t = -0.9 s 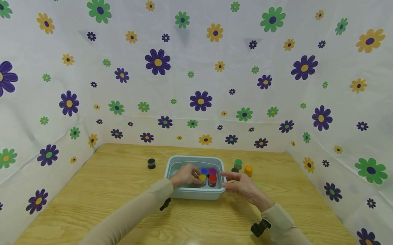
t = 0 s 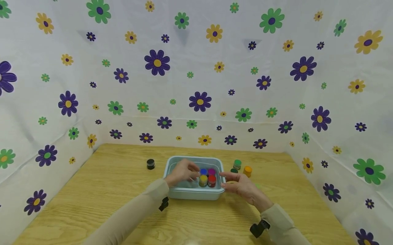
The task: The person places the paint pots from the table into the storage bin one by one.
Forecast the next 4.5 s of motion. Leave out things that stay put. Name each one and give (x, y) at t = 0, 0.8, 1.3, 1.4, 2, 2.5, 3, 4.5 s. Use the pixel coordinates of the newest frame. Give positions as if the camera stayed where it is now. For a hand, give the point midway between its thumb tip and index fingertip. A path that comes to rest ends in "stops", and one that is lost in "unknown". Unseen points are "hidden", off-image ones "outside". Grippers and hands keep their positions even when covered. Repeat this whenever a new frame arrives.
black paint pot: (150, 164) (150, 164) (150, 164) (150, 164) (150, 164) (151, 164) (151, 164) (179, 159)
left hand: (201, 171) (181, 157) (164, 157) (161, 158) (156, 159) (155, 162) (155, 161) (183, 157)

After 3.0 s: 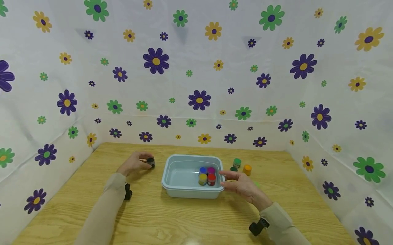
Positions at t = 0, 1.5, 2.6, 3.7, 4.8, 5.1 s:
black paint pot: (150, 163) (179, 158) (192, 167) (191, 173) (194, 172) (194, 172)
left hand: (155, 160) (182, 156) (195, 166) (195, 171) (196, 168) (195, 167)

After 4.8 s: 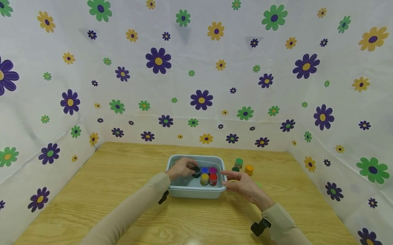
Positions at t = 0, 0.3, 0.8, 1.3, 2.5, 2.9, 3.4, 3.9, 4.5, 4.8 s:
dark teal paint pot: hidden hidden hidden hidden (245, 186) (245, 186) (245, 186) (242, 183) (236, 172) (230, 169)
left hand: (197, 168) (197, 167) (193, 157) (183, 153) (172, 168) stops
right hand: (223, 175) (223, 175) (222, 175) (224, 176) (239, 172) (242, 177) (243, 184) (241, 182) (233, 170) (226, 166)

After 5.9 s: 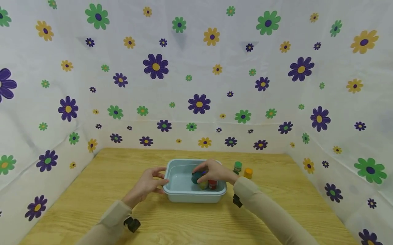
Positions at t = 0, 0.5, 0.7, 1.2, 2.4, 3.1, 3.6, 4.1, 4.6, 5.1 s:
right hand: (196, 175) (194, 180) (195, 181) (195, 181) (201, 172) (216, 167) (231, 167) (243, 173) (251, 181) (253, 188)

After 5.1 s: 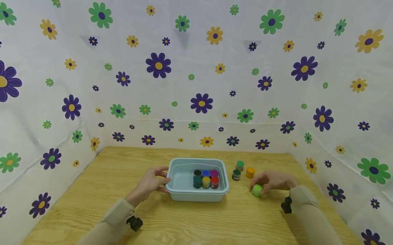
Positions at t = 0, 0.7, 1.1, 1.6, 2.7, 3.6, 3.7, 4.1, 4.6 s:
lime green paint pot: (257, 191) (252, 186) (246, 181) (231, 171) (199, 168) (187, 169) (187, 169) (188, 171) (190, 173)
right hand: (255, 187) (251, 184) (244, 179) (229, 168) (198, 165) (186, 166) (186, 166) (188, 168) (190, 170)

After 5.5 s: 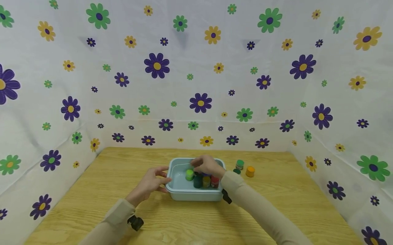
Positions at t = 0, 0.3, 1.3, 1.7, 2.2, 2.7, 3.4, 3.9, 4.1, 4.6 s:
dark green paint pot: (237, 172) (237, 172) (237, 172) (237, 172) (236, 173) (236, 174) (233, 171) (229, 159) (227, 161) (219, 162)
right hand: (194, 165) (200, 162) (221, 161) (231, 164) (234, 168) (234, 173) (229, 170) (226, 157) (223, 158) (216, 161)

